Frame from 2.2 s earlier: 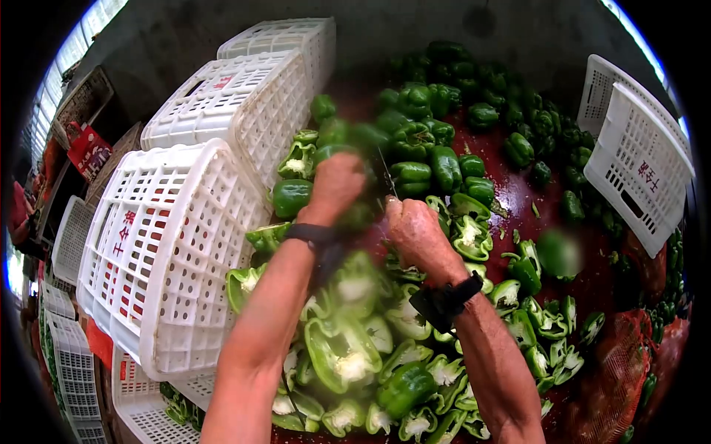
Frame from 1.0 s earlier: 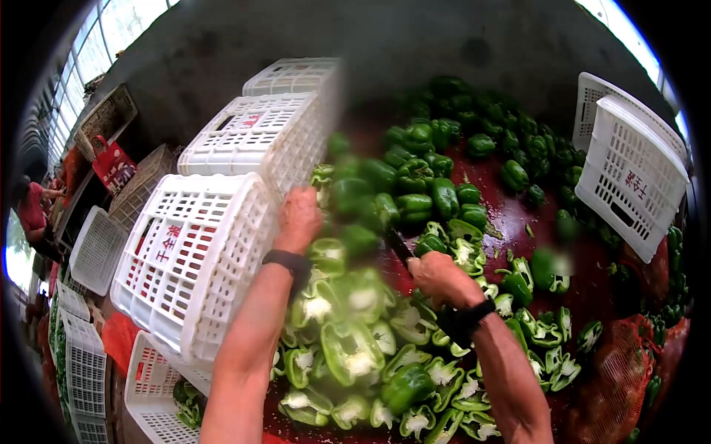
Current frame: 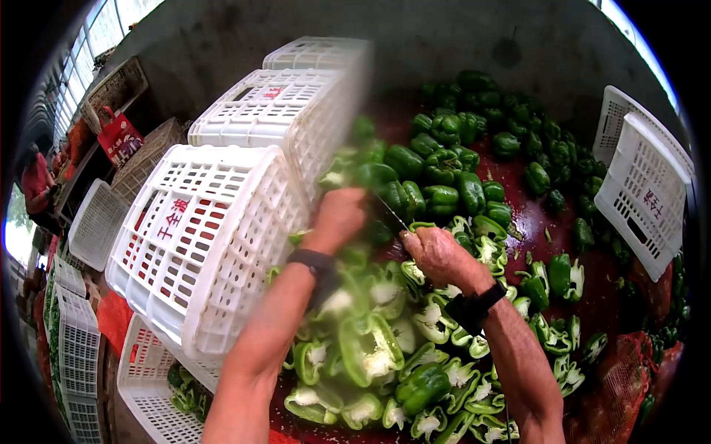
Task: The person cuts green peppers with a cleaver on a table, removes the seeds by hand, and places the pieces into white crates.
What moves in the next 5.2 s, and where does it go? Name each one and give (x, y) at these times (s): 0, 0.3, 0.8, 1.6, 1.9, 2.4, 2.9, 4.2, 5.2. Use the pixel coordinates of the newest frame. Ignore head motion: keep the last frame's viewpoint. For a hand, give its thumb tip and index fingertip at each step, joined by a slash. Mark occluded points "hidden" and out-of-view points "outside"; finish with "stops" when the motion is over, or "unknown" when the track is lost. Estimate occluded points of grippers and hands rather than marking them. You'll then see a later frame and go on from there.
cleaver with wooden handle: (393, 215) (377, 225) (419, 217) (478, 207) (474, 212) (467, 205) hidden hidden (529, 203)
green bell pepper: (440, 200) (440, 200) (440, 200) (452, 197) (455, 201) (445, 199) (435, 196) hidden hidden
long green bell pepper: (471, 192) (471, 192) (471, 192) (471, 192) (471, 192) (471, 192) (471, 192) (482, 188) (552, 240)
left hand: (360, 209)/(357, 203) (355, 211)/(354, 204) (365, 211)/(362, 204) (444, 197)/(443, 193) (445, 198)/(440, 194) (435, 193)/(432, 191) (430, 194)/(420, 190) (464, 196)/(461, 193) (497, 207)/(500, 197)
right hand: (414, 253)/(409, 241) (385, 247)/(393, 248) (387, 254)/(386, 253) (471, 253)/(480, 239) (473, 235)/(470, 255) (463, 229)/(459, 247) (415, 232)/(417, 230) (460, 222)/(464, 219) (524, 240)/(527, 238)

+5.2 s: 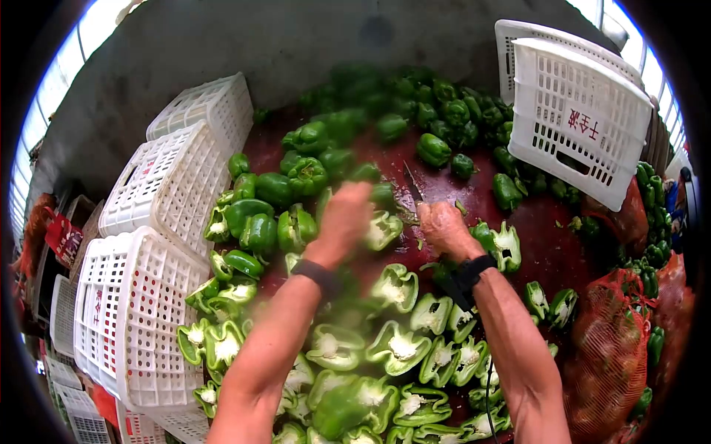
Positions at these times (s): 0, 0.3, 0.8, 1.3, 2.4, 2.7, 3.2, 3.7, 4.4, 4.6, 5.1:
cleaver with wooden handle: (414, 184) (395, 229) (394, 206) (381, 204) (529, 375) (550, 406) hidden hidden (540, 423) stops
large glossy green pepper piece: (339, 411) (339, 411) (339, 411) (339, 411) (339, 411) (339, 411) (339, 411) (320, 405) outside outside outside
left hand: (367, 205)/(367, 193) (376, 212)/(370, 200) (368, 211)/(362, 204) (361, 210)/(356, 205) unknown
right hand: (421, 226)/(426, 222) (417, 269)/(420, 262) (400, 247)/(410, 244) (379, 242)/(382, 235) (552, 428)/(548, 431) (543, 419)/(545, 420) (474, 428)/(481, 420) outside/(319, 406) unknown

